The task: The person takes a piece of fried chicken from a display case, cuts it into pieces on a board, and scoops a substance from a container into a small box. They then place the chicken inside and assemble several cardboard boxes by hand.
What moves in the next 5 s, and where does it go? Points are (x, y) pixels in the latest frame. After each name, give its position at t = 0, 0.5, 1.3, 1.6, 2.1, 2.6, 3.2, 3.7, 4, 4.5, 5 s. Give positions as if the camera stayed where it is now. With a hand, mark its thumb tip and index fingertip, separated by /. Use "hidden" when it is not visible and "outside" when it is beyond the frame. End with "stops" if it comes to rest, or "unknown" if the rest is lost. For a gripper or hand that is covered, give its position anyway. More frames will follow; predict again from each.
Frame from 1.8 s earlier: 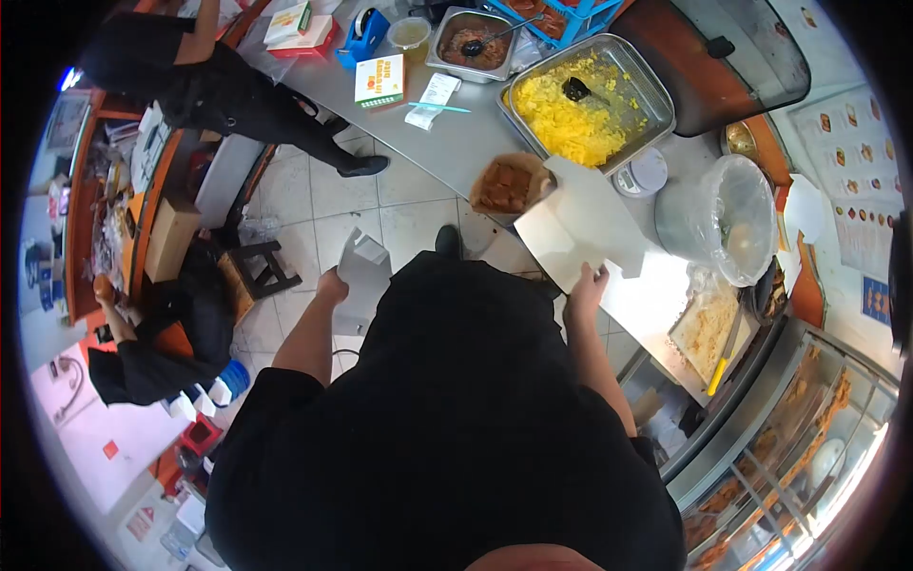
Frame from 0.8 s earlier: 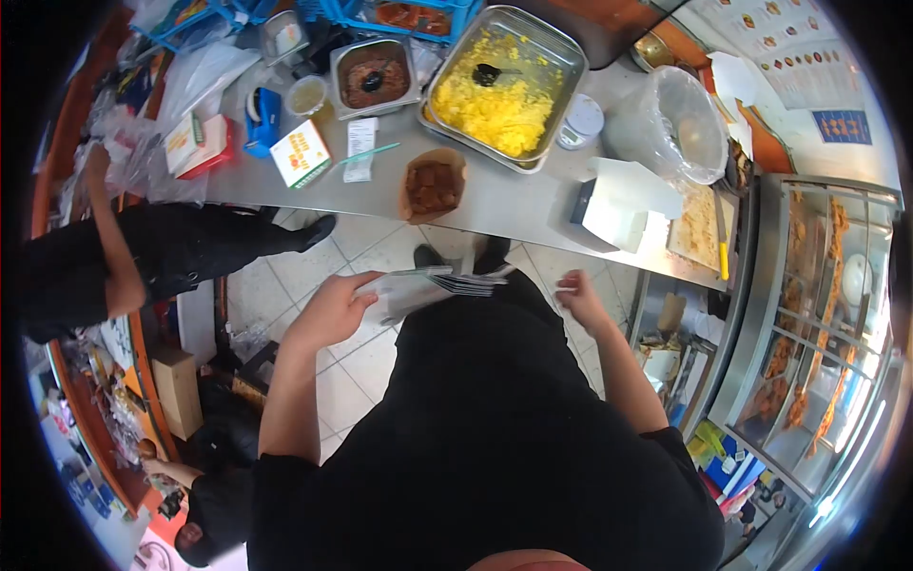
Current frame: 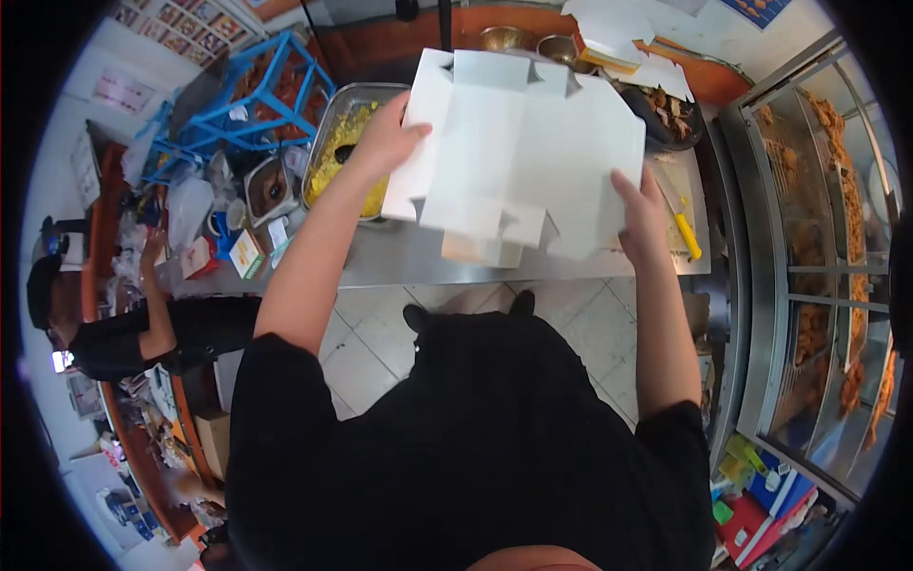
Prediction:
stack of flat white box blanks: (511, 154) (518, 102) (522, 87) stops
blue and white cardboard takeaway box: hidden hidden (305, 276) (230, 400) (246, 504) (270, 472) (186, 347) (179, 325) (178, 329) (182, 380) (197, 439)
left hand: (427, 126)/(415, 94) (449, 64)/(446, 56) (312, 366)/(260, 338) (254, 437)/(231, 430) (270, 516)/(260, 525) (279, 494)/(273, 498) (188, 361)/(178, 361) (180, 340)/(171, 339) (179, 346)/(170, 344) (190, 393)/(171, 383) (204, 453)/(183, 445)
right hand: (614, 173)/(616, 153) (597, 108)/(615, 95) (334, 235)/(312, 214) (243, 390)/(234, 380) (255, 405)/(274, 402) (305, 421)/(326, 413) (175, 118)/(173, 103) (176, 125)/(178, 105) (165, 138)/(165, 123) (179, 355)/(196, 373) (198, 425)/(207, 425)

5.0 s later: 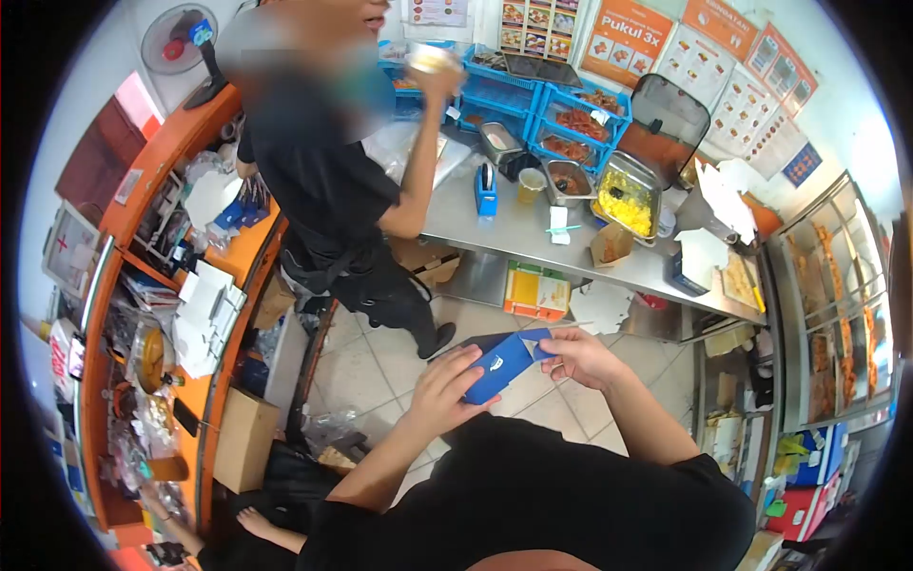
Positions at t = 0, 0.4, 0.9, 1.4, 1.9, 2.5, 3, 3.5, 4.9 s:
blue and white cardboard takeaway box: (505, 364) (511, 369) (717, 375) (744, 348) (720, 277) (745, 264) (712, 195) (704, 192) (605, 484)
left hand: (496, 394)/(481, 367) (530, 407)/(521, 392) (722, 402)/(732, 378) (745, 368)/(752, 342) (680, 206)/(675, 183) (518, 86)/(522, 66) (661, 159)/(659, 133) (714, 217)/(719, 190) (560, 485)/(547, 470)
right hand: (547, 331)/(541, 342) (550, 360)/(543, 376) (725, 370)/(715, 382) (757, 347)/(740, 337) (754, 266)/(742, 264) (772, 255)/(764, 254) (742, 196)/(732, 194) (731, 191)/(710, 188) (613, 499)/(601, 501)

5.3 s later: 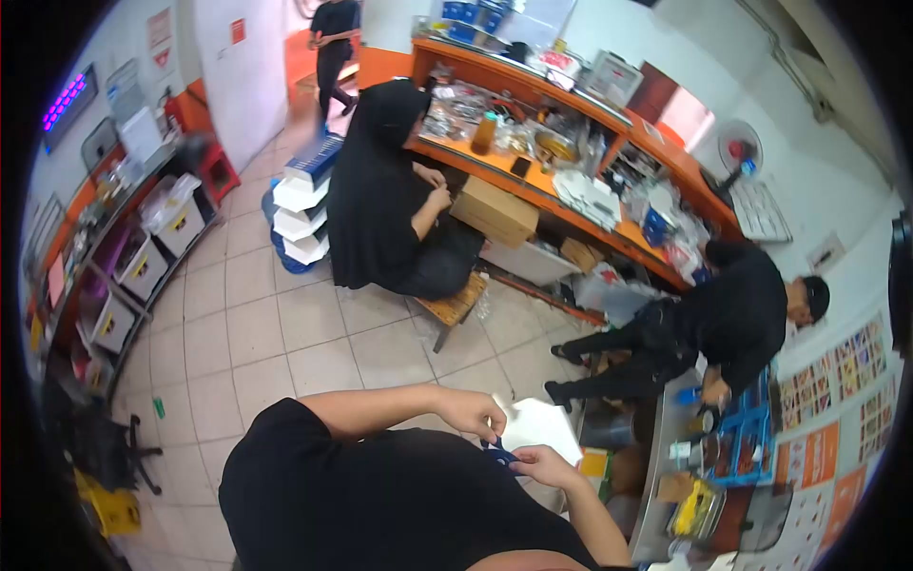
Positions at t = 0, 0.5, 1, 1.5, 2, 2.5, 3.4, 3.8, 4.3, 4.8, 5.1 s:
blue and white cardboard takeaway box: (525, 437) (523, 447) (543, 446) (551, 524) outside outside outside outside outside outside outside
left hand: (489, 441)/(491, 437) (507, 428)/(512, 417) (526, 448)/(521, 442) (564, 518)/(556, 517) outside outside (655, 554)/(651, 563) (654, 555)/(654, 560) (647, 554)/(653, 561) (723, 549)/(725, 549) outside/(728, 558)
right hand: (508, 464)/(503, 458) (511, 445)/(503, 447) (579, 469)/(583, 460) (583, 542)/(586, 540) outside outside outside outside (662, 559)/(651, 565) outside outside

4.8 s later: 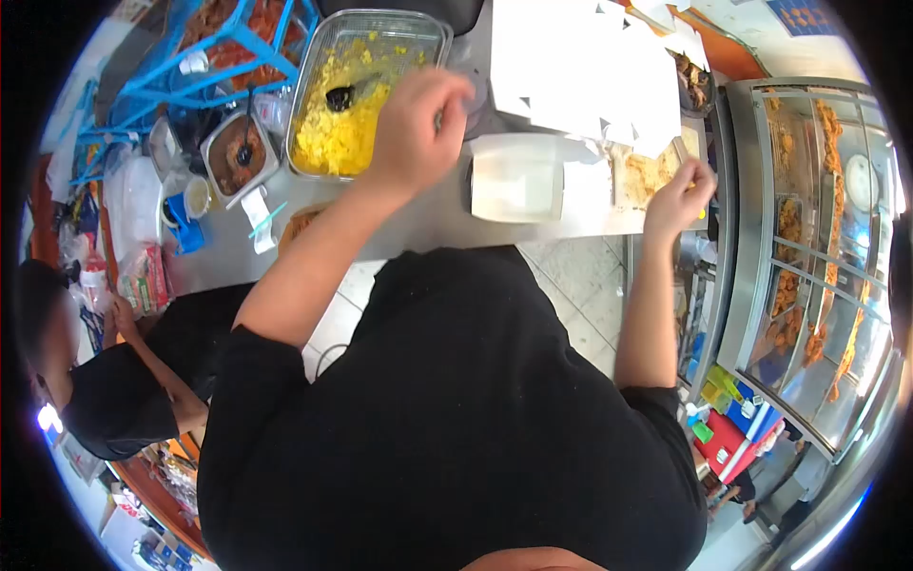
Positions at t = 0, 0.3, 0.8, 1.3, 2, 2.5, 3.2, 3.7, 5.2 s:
stack of flat white box blanks: (582, 69) (579, 63) (602, 38) (590, 69) stops
blue and white cardboard takeaway box: hidden hidden hidden (804, 193) (728, 299) (431, 295) (416, 354) (553, 328) (616, 412)
left hand: (460, 101)/(463, 93) (551, 29)/outside outside (797, 239)/(818, 197) (698, 322)/(730, 305) (452, 364)/(417, 369) (441, 389)/(390, 395) (520, 280)/(520, 285) (599, 419)/(591, 412)
right hand: (685, 160)/(686, 156) (648, 98)/(670, 92) (735, 120)/(734, 102) (808, 201)/(792, 169) (739, 310)/(732, 284) (522, 274)/(504, 282) (468, 328)/(437, 345) (542, 371)/(534, 363) (630, 410)/(634, 400)

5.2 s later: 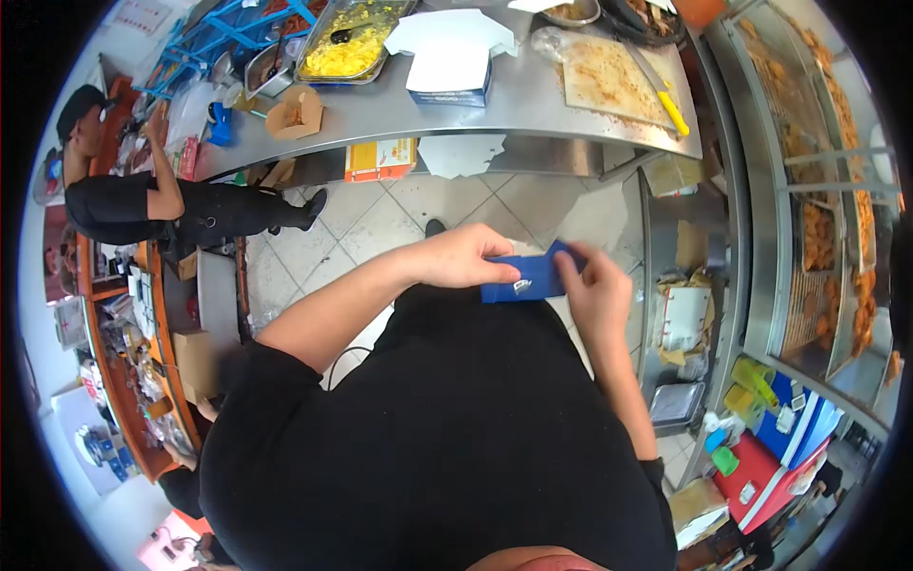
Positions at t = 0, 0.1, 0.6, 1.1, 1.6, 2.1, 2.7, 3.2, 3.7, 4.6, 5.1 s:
blue and white cardboard takeaway box: (535, 271) (522, 274) (548, 116) (512, 109) (493, 78) (494, 88) (513, 94) (462, 73) (449, 69) (444, 62) (444, 62)
brown paper box of chicken pieces: (294, 113) (294, 113) (294, 113) (294, 113) (294, 113) (294, 113) (294, 113) (294, 113) (294, 113) (291, 91) (246, 118)
left hand: (506, 278)/(501, 276) (507, 274)/(504, 272) (467, 132)/(475, 112) (417, 68)/(420, 76) (420, 80)/(426, 84) (414, 86)/(416, 90) (401, 96)/(417, 89) (396, 99)/(410, 94) (405, 107)/(417, 98) (286, 80)/(278, 66) (242, 136)/(252, 141)
right hand: (553, 264)/(561, 252) (533, 277)/(532, 261) (552, 145)/(565, 140) (518, 63)/(507, 61) (491, 70)/(500, 78) (489, 80)/(498, 85) (494, 70)/(507, 58) (487, 63)/(506, 55) (407, 67)/(425, 74) (420, 43)/(431, 57) (469, 33)/(472, 48)

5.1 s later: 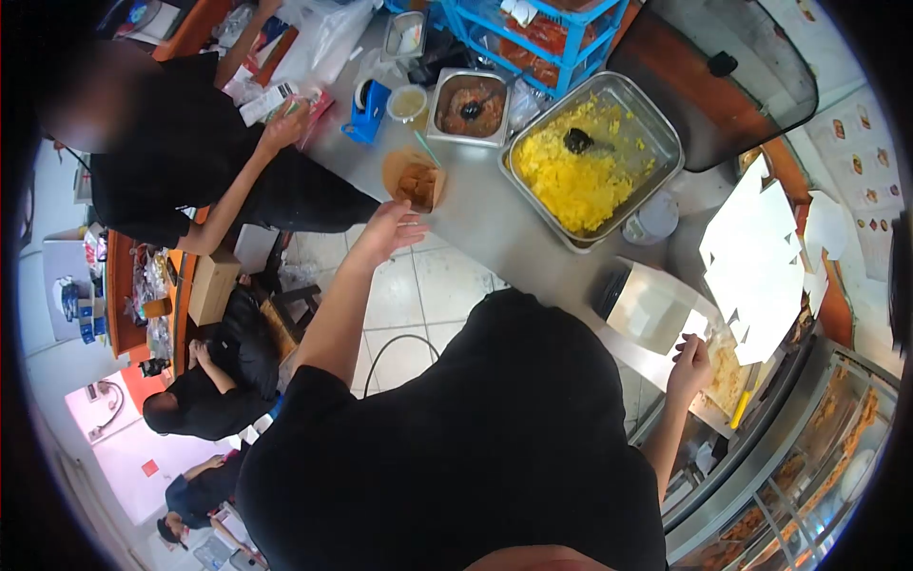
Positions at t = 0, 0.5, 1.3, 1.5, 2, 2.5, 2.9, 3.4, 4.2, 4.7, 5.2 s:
stack of flat white box blanks: (753, 260) (753, 260) (753, 260) (753, 260) (753, 260) (759, 252) (770, 266) (771, 285) stops
blue and white cardboard takeaway box: hidden hidden hidden hidden hidden hidden (787, 261) (796, 294) (835, 327) (866, 378) (666, 276)
left hand: (404, 195)/(411, 202) outside outside outside (749, 164)/(730, 125) (749, 248)/(760, 207) (801, 228)/(795, 209) (823, 265)/(840, 253) (856, 329)/(870, 280) unknown
right hand: (694, 333)/(682, 334) (704, 351)/(697, 349) (733, 365)/(723, 365) (725, 386)/(717, 384) (793, 361)/(805, 361) (755, 310)/(773, 304) (768, 321)/(788, 312) (832, 262)/(855, 247) unknown

